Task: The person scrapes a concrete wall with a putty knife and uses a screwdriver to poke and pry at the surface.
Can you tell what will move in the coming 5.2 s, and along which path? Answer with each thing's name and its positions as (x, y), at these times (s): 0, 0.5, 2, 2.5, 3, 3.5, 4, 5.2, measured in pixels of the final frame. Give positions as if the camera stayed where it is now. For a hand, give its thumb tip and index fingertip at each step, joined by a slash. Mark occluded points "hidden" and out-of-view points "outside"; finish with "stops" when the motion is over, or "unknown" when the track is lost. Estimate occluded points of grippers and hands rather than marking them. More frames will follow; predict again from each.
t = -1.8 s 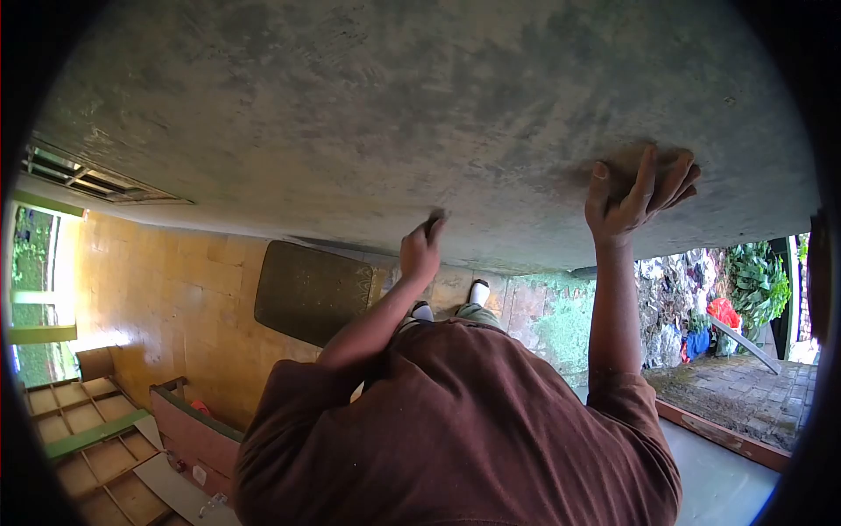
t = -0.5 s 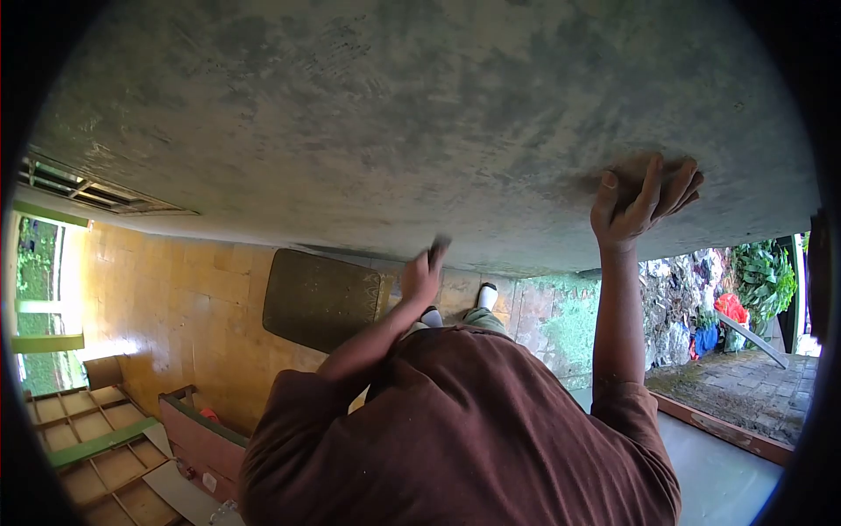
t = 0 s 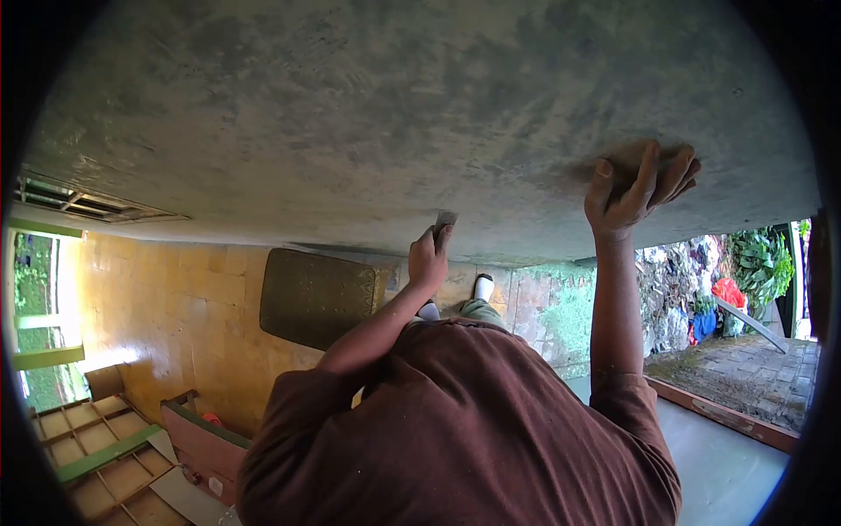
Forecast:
putty knife with dark handle: (440, 237) (446, 236) (513, 277) (623, 283) (655, 290) (657, 286) (664, 273) (674, 267)
left hand: (450, 229)/(443, 239) (453, 227)/(443, 236) (511, 264)/(524, 256) (620, 276)/(611, 232) (636, 202)/(636, 153) (627, 177)/(615, 128) unknown
right hand: (602, 161)/(650, 133) (604, 161)/(647, 135) (523, 291)/(517, 273) (628, 283)/(616, 290) (660, 282)/(650, 281) (663, 267)/(651, 278) (667, 259)/(655, 273) (677, 259)/(665, 268)

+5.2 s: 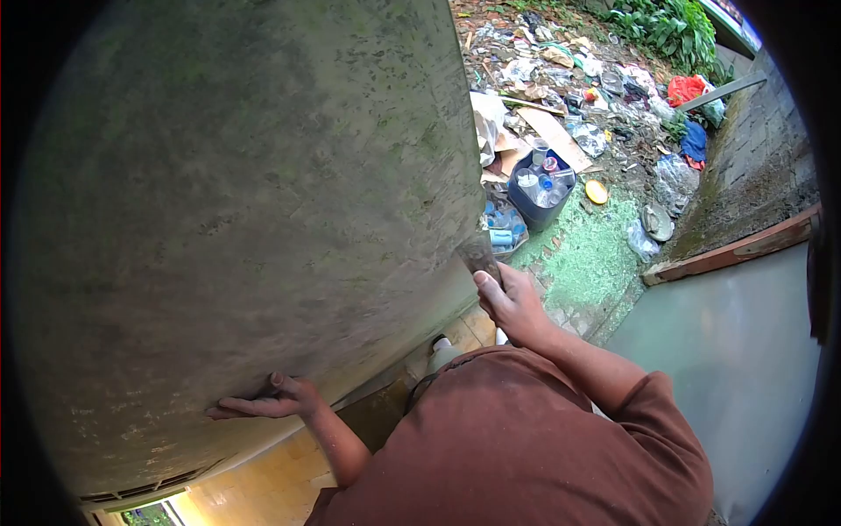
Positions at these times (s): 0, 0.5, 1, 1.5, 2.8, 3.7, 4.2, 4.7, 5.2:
putty knife with dark handle: (491, 280) (496, 297) (490, 271) (461, 271) (509, 323) (669, 211) (721, 201) (716, 210) (670, 169)
right hand: (481, 275)/(485, 290) (483, 289)/(492, 304) (477, 273)/(489, 290) (438, 275)/(449, 276) (568, 362)/(515, 295) (794, 302)/(711, 238) unknown

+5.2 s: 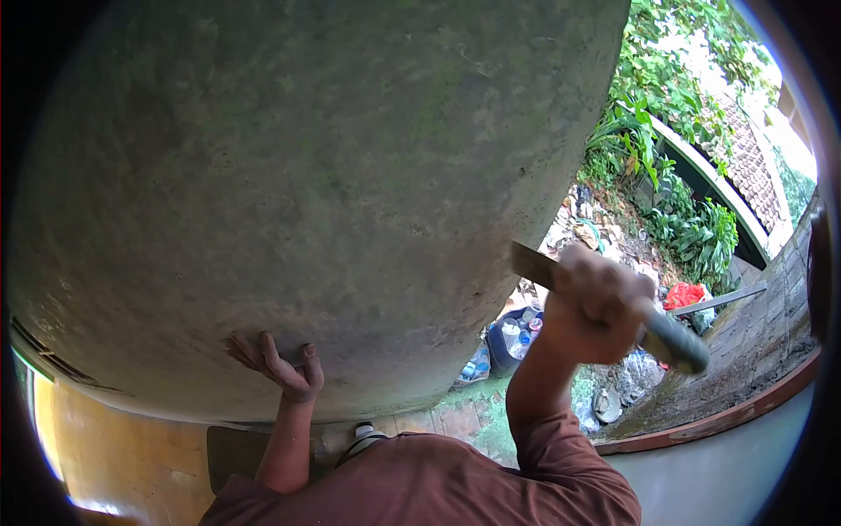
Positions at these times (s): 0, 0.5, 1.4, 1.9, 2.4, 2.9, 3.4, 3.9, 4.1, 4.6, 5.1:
putty knife with dark handle: (607, 301) (634, 309) (621, 275) (624, 298) (637, 306) (635, 301) (622, 270) (627, 287) (643, 306) (477, 407) (473, 424)
right hand: (665, 319)/(616, 324) (706, 337)/(654, 335) (697, 300)/(649, 303) (691, 310)/(642, 317) (684, 310)/(639, 303) (705, 325)/(661, 322) (682, 273)/(634, 284) (680, 289)/(633, 294) (686, 306)/(639, 306) (477, 395)/(469, 404) (503, 436)/(505, 426)

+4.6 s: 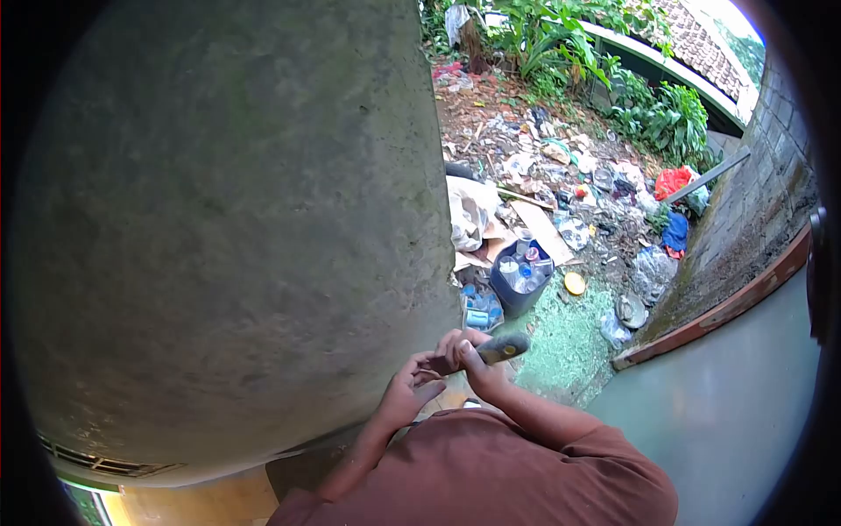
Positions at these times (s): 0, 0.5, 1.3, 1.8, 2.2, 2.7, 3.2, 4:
putty knife with dark handle: (470, 356) (477, 374) (506, 366) (496, 357) (446, 355) (433, 349) (422, 332) (432, 342)
left hand: (437, 377)/(431, 359) (450, 362)/(444, 362) (324, 382)/(309, 373) (273, 349)/(217, 356) (288, 340)/(223, 346) unknown
right hand: (460, 344)/(459, 356) (513, 377)/(513, 366) (498, 358)/(496, 365) (484, 345)/(487, 356) (437, 346)/(443, 356) (421, 336)/(428, 348) (413, 328)/(418, 339) (422, 340)/(429, 351)

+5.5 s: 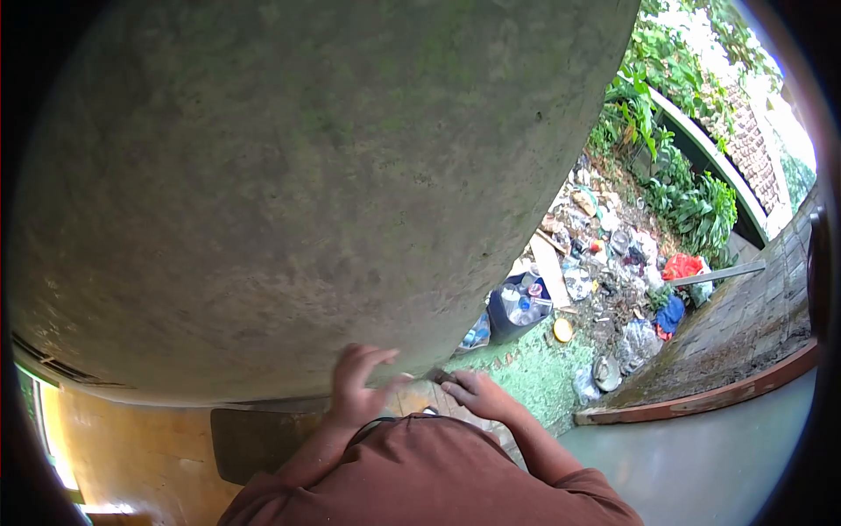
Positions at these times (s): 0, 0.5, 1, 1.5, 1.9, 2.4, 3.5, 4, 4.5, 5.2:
putty knife with dark handle: (456, 384) (446, 400) (423, 389) (305, 415) (225, 430) (114, 328) (142, 398) (137, 369) (200, 406) (293, 440)
left hand: (403, 380)/(390, 350) (427, 396)/(421, 388) (395, 407)/(394, 401) (293, 429)/(295, 424) (178, 393)/(173, 386) unknown
right hand: (446, 386)/(453, 389) (458, 417)/(454, 404) (441, 393)/(436, 377) (296, 406)/(309, 410) (213, 445)/(232, 426) (73, 366)/(101, 362) (133, 485)/(151, 414) (125, 461)/(145, 402) (182, 426)/(202, 405) (276, 446)/(283, 431)

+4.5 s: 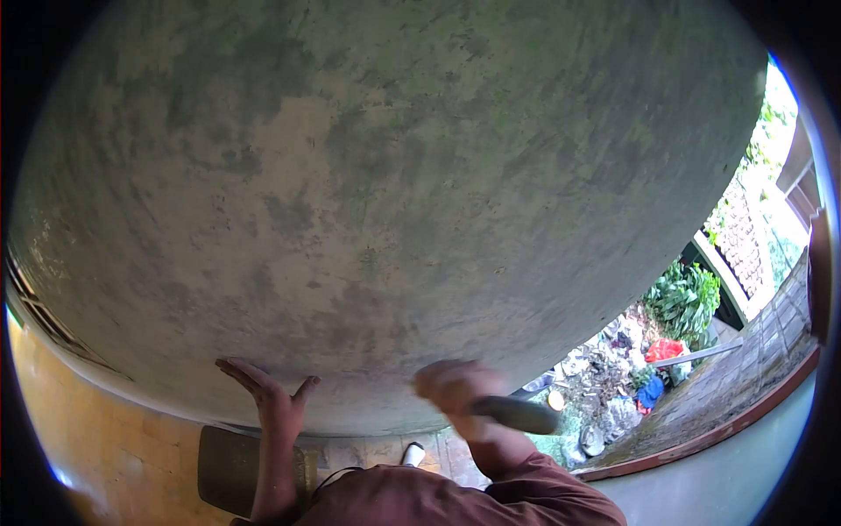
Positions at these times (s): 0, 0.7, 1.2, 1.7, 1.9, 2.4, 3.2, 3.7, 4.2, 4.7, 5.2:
putty knife with dark handle: (484, 406) (424, 461) (485, 463) (525, 459) (533, 460) (557, 423) (567, 387) (580, 375) (576, 385) (574, 382) (584, 370)
left hand: (315, 378)/(229, 360) (365, 448)/(327, 408) (450, 458)/(448, 456) (513, 449)/(511, 432) (528, 449)/(527, 433) (419, 344)/(389, 328) (427, 339)/(402, 319) (421, 342)/(401, 322) stops
right hand: (461, 430)/(452, 413) (408, 468)/(411, 454) (497, 478)/(499, 462) (543, 470)/(537, 462) (538, 469)/(532, 462) (555, 419)/(550, 425) (568, 374)/(563, 386) (581, 362)/(575, 375) (576, 372)/(570, 383) (576, 365)/(569, 378) (587, 355)/(578, 368)

